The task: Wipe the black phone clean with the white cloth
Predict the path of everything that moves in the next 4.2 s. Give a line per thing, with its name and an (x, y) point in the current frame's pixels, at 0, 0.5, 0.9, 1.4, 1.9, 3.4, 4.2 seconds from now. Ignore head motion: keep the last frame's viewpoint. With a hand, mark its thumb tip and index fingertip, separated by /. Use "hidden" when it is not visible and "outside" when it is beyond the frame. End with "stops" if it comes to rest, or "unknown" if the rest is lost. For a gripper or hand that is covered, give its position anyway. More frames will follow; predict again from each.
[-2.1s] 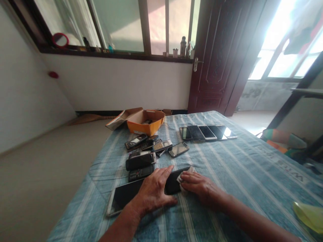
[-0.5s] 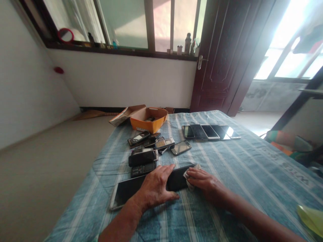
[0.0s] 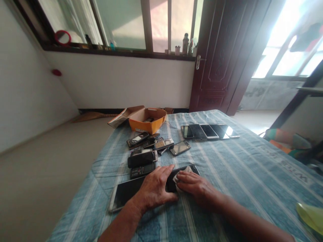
black smartphone: (175, 179) (174, 179) (174, 178) (175, 179) (175, 178) (186, 171) (185, 171)
white cloth: (180, 175) (179, 176) (179, 176) (182, 176) (183, 175) (178, 170) (176, 167)
left hand: (174, 197)/(175, 168) (174, 197)/(175, 167) (174, 196)/(176, 167) (174, 196)/(175, 168) (174, 195)/(174, 168) (166, 192)/(172, 167) (163, 190)/(173, 160)
right hand: (183, 190)/(174, 188) (183, 190)/(174, 187) (181, 190)/(172, 188) (188, 185)/(177, 184) (186, 181)/(176, 176) (166, 193)/(159, 193) (164, 186)/(160, 186)

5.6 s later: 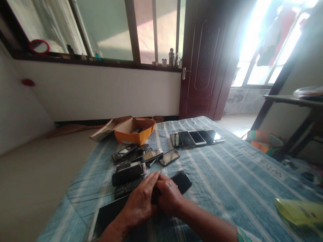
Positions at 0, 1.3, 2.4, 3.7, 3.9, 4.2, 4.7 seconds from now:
black smartphone: (179, 183) (183, 183) (166, 191) stops
white cloth: hidden (154, 183) (170, 186) (174, 179) (175, 185) (169, 183) (176, 184)
left hand: (154, 204)/(160, 173) (152, 183)/(153, 189) (161, 202)/(166, 181) (161, 203)/(166, 185) (161, 204)/(166, 186) (162, 203)/(166, 187) (162, 205)/(165, 183)
right hand: (156, 195)/(149, 192) (157, 184)/(152, 183) (176, 191)/(167, 188) (179, 183)/(171, 179) (182, 192)/(172, 187) (175, 187)/(166, 183) (184, 194)/(174, 185)

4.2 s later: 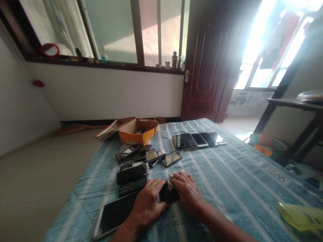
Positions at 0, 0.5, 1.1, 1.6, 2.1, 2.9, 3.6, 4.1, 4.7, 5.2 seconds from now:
black smartphone: (171, 193) (170, 191) (169, 192) (181, 185) (176, 185) (170, 190) (173, 187) (175, 183) (178, 182) (173, 187)
white cloth: (172, 183) (178, 184) (176, 189) (173, 184) (173, 189) (177, 188) (182, 184) (174, 189) (168, 190) (179, 185)
left hand: (164, 203)/(168, 187) (164, 204)/(168, 184) (164, 211)/(168, 185) (164, 212)/(168, 185) (164, 212)/(169, 187) (164, 206)/(168, 186) (165, 204)/(167, 186) (164, 203)/(167, 185) (162, 201)/(167, 185) (163, 204)/(167, 186)
right hand: (177, 187)/(168, 183) (186, 195)/(176, 186) (182, 198)/(172, 195) (163, 208)/(156, 213) (174, 201)/(165, 203) (183, 195)/(174, 196) (188, 188)/(178, 188) (176, 202)/(167, 197) (168, 202)/(170, 204) (182, 195)/(182, 199)

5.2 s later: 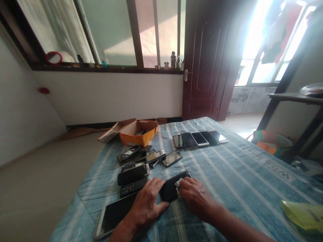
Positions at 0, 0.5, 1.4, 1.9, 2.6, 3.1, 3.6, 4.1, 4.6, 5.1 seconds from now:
black smartphone: (173, 186) (178, 180) (176, 180) (174, 189) (174, 189) (171, 187) (173, 187) (171, 189) (183, 180) (170, 190)
white cloth: (179, 185) (168, 192) (170, 192) (171, 183) (176, 180) (176, 181) (181, 176) (173, 177) (175, 172) (177, 168)
left hand: (164, 204)/(167, 186) (169, 201)/(171, 185) (165, 192)/(169, 193) (164, 190)/(169, 185) (176, 197)/(180, 189) (167, 196)/(165, 178) (168, 200)/(166, 181) (168, 199)/(165, 178) (168, 196)/(161, 171) (164, 198)/(161, 170)
right hand: (183, 194)/(182, 198) (171, 199)/(168, 197) (176, 190)/(173, 189) (180, 186)/(172, 188) (175, 186)/(174, 175) (177, 193)/(171, 197) (188, 187)/(178, 187) (175, 185)/(171, 189) (166, 184)/(162, 180) (166, 180)/(163, 179)

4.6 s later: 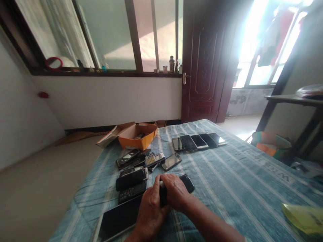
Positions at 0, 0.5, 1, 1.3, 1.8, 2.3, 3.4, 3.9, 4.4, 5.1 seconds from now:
black smartphone: (183, 184) (170, 195) (175, 191) (176, 190) (177, 189) (178, 190) (180, 190) (181, 190) stops
white cloth: (175, 176) (177, 172) (179, 167) (185, 169) (189, 172) (194, 178) (201, 196) (197, 187) (195, 183) (196, 182)
left hand: (168, 201)/(160, 175) (164, 204)/(160, 175) (165, 204)/(165, 178) (165, 202)/(166, 181) (165, 202)/(166, 182) (166, 203)/(168, 183) (170, 205)/(170, 184) (173, 205)/(173, 183) (165, 199)/(165, 179) (161, 201)/(167, 202)
right hand: (166, 189)/(161, 185) (166, 185)/(163, 184) (183, 174)/(178, 175) (187, 172)/(182, 172) (192, 173)/(186, 172) (194, 176)/(189, 176) (204, 191)/(199, 181) (202, 187)/(197, 188) (200, 194)/(192, 194) (199, 194)/(192, 194)

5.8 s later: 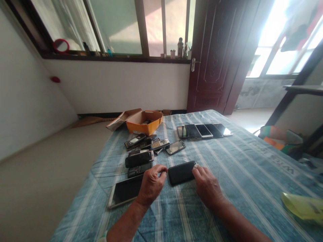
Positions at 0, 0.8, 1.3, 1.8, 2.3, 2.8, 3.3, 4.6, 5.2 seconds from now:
white cloth: (196, 167) (196, 167) (196, 166) (188, 172) (182, 176) (188, 172) hidden (179, 175) (187, 170)
left hand: (164, 172)/(169, 174) (164, 172)/(168, 173) (169, 168)/(169, 171) (170, 172)/(169, 170) (170, 177)/(172, 169) (171, 178)/(174, 171) (166, 175)/(173, 170) (168, 178)/(174, 171) (168, 178)/(173, 172)
right hand: (199, 176)/(192, 176) (199, 176)/(192, 176) (199, 176)/(192, 175) (190, 179)/(185, 182) (189, 182)/(184, 186) (192, 178)/(192, 182) (168, 191)/(170, 192) (183, 184)/(185, 187) (190, 178)/(192, 181)

